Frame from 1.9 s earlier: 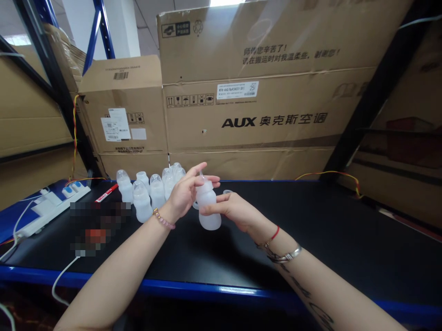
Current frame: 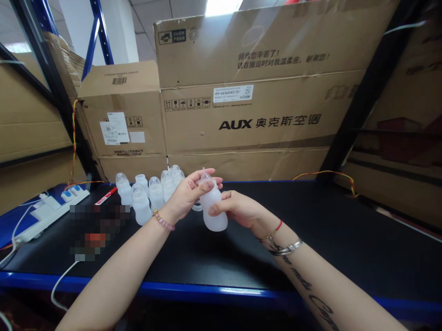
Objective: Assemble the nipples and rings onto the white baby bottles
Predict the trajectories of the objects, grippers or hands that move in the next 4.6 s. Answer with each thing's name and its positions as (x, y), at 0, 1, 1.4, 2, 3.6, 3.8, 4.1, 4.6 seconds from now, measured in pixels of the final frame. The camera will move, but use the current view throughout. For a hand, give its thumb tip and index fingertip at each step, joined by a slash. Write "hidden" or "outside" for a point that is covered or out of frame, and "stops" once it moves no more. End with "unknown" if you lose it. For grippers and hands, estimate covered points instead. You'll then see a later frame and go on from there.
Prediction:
white baby bottle with nipple: (213, 208) (162, 176) (162, 177) (165, 179) (194, 219) stops
clear dome bottle cap: hidden (191, 180) (190, 180) hidden (217, 185) (210, 192) (207, 196) (204, 191)
left hand: (214, 182)/(216, 172) (150, 144)/(157, 143) (152, 144)/(158, 145) (156, 146)/(160, 147) (219, 200)/(208, 187) (223, 208)/(213, 189) (221, 204)/(214, 191) (215, 194)/(216, 190)
right hand: (209, 213)/(210, 210) (194, 179)/(205, 170) (185, 185)/(191, 168) (179, 186)/(182, 183) (217, 176)/(222, 184) (208, 184)/(211, 190) (206, 187)/(207, 194) (205, 180)/(206, 193)

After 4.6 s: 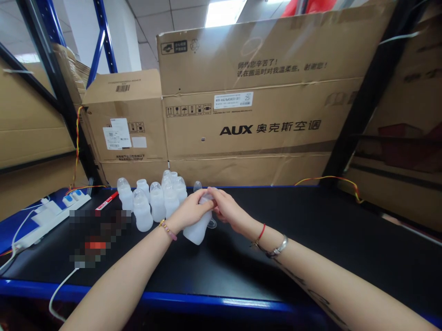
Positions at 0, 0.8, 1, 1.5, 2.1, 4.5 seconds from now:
white baby bottle with nipple: (198, 226) (209, 214) (212, 215) (218, 222) (221, 222) (129, 200)
clear dome bottle cap: (206, 198) (203, 181) (206, 183) (212, 189) (215, 190) (134, 184)
left hand: (217, 200)/(218, 197) (207, 179)/(203, 177) (210, 183)/(209, 178) (218, 190)/(215, 187) (223, 194)/(220, 189) (141, 186)/(139, 180)
right hand: (206, 186)/(207, 199) (198, 212)/(200, 211) (203, 215)/(204, 214) (208, 220)/(211, 216) (211, 219)/(213, 214) (240, 207)/(245, 204)

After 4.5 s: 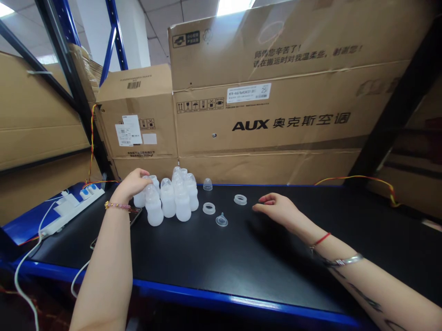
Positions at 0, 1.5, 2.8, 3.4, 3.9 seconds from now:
white baby bottle with nipple: (140, 195) hidden (146, 182) stops
clear silicone nipple: (222, 220) (222, 220) (219, 200) (221, 197) (224, 199)
translucent screw ring: (240, 200) (240, 200) (239, 195) (231, 195) (233, 197)
left hand: (152, 182)/(149, 176) (164, 169)/(159, 168) (226, 201)/(221, 198) (232, 200)/(226, 194) (226, 199)/(224, 196)
right hand: (253, 206)/(259, 203) (251, 211)/(254, 207) (232, 198)/(236, 195) (226, 186)/(229, 195) (227, 186)/(229, 194)

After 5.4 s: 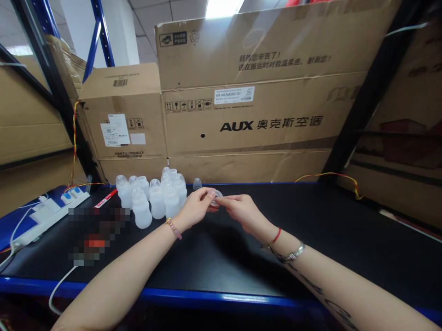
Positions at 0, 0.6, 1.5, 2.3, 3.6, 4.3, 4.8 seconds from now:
left hand: (217, 191)/(219, 194) (223, 195)/(221, 194) (220, 198)/(219, 203) (212, 196)/(219, 198) (215, 195)/(222, 195) (220, 198)/(224, 197) (208, 198)/(214, 194)

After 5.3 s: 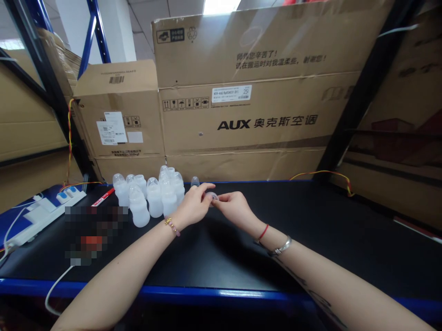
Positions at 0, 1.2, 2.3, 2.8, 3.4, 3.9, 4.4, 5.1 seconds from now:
right hand: (209, 199)/(210, 206) (207, 193)/(211, 199) (211, 199)/(211, 203) (212, 198)/(210, 199) (214, 196)/(211, 199) (212, 197)/(209, 197) (212, 198)/(209, 201) (212, 197)/(211, 200)

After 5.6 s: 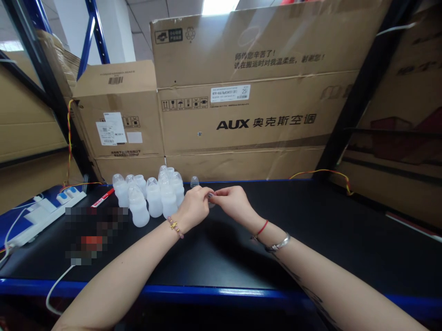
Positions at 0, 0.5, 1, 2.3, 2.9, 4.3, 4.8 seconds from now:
clear silicone nipple: (210, 196) (211, 193) (209, 191) (196, 181) (205, 189) (218, 186) (219, 185)
translucent screw ring: (211, 198) (212, 195) (210, 193) (194, 185) (207, 192) (218, 188) (219, 187)
left hand: (206, 196)/(215, 194) (208, 194)/(214, 190) (205, 191)/(212, 188) (193, 176)/(193, 175) (213, 196)/(206, 178) (161, 169)/(152, 168) unknown
right hand: (210, 197)/(209, 200) (213, 194)/(212, 197) (207, 191)/(211, 196) (210, 181)/(210, 192) (206, 181)/(207, 188) (216, 177)/(218, 185) (216, 178)/(217, 184)

